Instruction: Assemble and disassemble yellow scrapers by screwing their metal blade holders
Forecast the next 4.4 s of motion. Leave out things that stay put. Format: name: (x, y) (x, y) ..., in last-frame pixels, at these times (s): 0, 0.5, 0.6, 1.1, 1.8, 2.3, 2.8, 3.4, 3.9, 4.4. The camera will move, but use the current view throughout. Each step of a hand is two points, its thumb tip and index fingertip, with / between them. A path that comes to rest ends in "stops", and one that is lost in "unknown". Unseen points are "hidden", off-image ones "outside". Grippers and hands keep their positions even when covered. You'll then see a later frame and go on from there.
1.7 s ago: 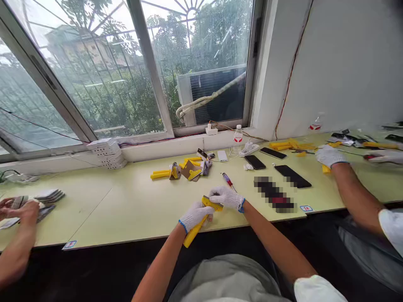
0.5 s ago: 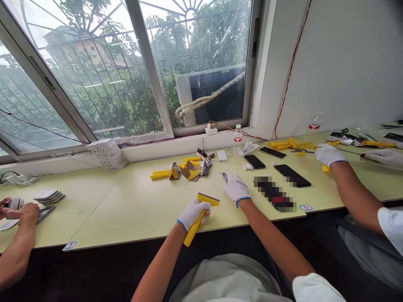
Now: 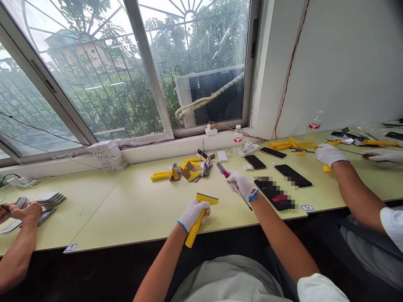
screwdriver with purple and red handle: (234, 183) (239, 179) (237, 179) (232, 181) (228, 188) (225, 190) (228, 191) stops

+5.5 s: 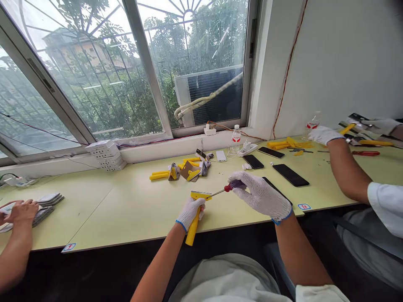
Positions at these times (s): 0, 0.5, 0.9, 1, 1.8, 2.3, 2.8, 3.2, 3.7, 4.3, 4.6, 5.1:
right hand: (235, 187)/(229, 182) (235, 186)/(231, 178) (234, 188)/(230, 186) (234, 189)/(230, 187) (236, 187)/(231, 185) (236, 187)/(233, 181) (234, 189)/(233, 187) (236, 189)/(233, 184) (231, 188)/(232, 186) (227, 183)/(235, 183) (228, 177)/(238, 183) (226, 188)/(230, 192)

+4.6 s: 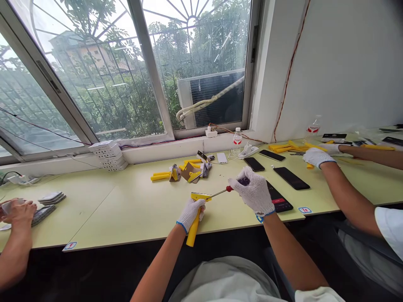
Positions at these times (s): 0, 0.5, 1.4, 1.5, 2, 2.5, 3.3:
screwdriver with purple and red handle: (228, 189) (229, 193) (227, 196) (227, 194) (227, 198) (226, 193) (223, 189)
right hand: (229, 179)/(239, 185) (226, 190)/(231, 194) (221, 190)/(220, 184) (219, 190)/(219, 184) (222, 199)/(224, 198) (219, 192)/(217, 186) (213, 189)/(213, 185)

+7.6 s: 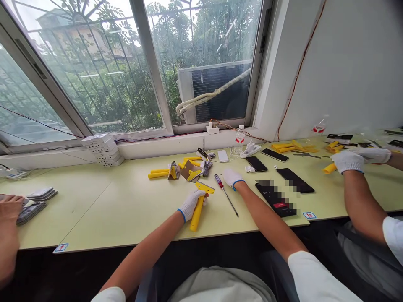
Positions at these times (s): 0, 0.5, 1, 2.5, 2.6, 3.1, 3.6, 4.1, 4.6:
yellow scraper: (200, 206) (194, 189) (193, 192) stops
left hand: (206, 192)/(206, 194) (206, 181)/(205, 183) (205, 183)/(204, 186) (204, 188)/(204, 190) (203, 189)/(204, 190) (204, 190)/(205, 192) (205, 190)/(207, 192) (205, 188)/(207, 183) (205, 188)/(207, 185)

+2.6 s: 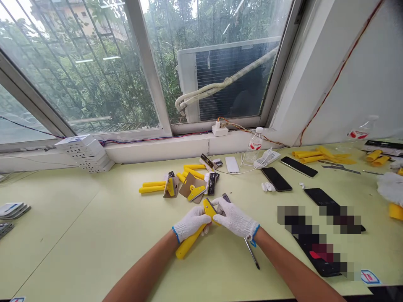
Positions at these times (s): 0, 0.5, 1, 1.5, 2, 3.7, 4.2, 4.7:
yellow scraper: (196, 229) (197, 230) (198, 230) (199, 225) (200, 225) (201, 218) (200, 218) (208, 227)
left hand: (211, 222)/(211, 223) (211, 223)/(213, 225) (213, 224)/(215, 226) (213, 222)/(215, 211) (214, 222)/(216, 215) (206, 220)/(218, 220) (206, 220)/(219, 222) (217, 219)/(220, 212)
right hand: (214, 215)/(213, 207) (216, 219)/(212, 213) (213, 217)/(214, 213) (220, 218)/(215, 210) (217, 218)/(214, 208) (230, 197)/(234, 190) unknown

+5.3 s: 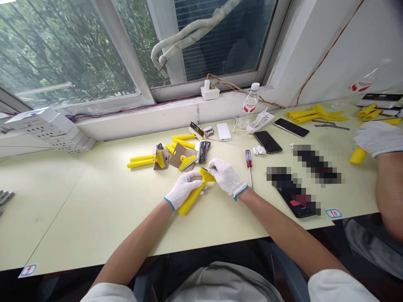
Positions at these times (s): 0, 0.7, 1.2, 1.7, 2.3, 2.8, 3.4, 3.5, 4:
right hand: (207, 173)/(209, 166) (202, 177)/(202, 170) (200, 175)/(202, 167) (200, 174)/(200, 167) (201, 174)/(201, 168) (210, 172)/(203, 171) (211, 174)/(203, 173) stops

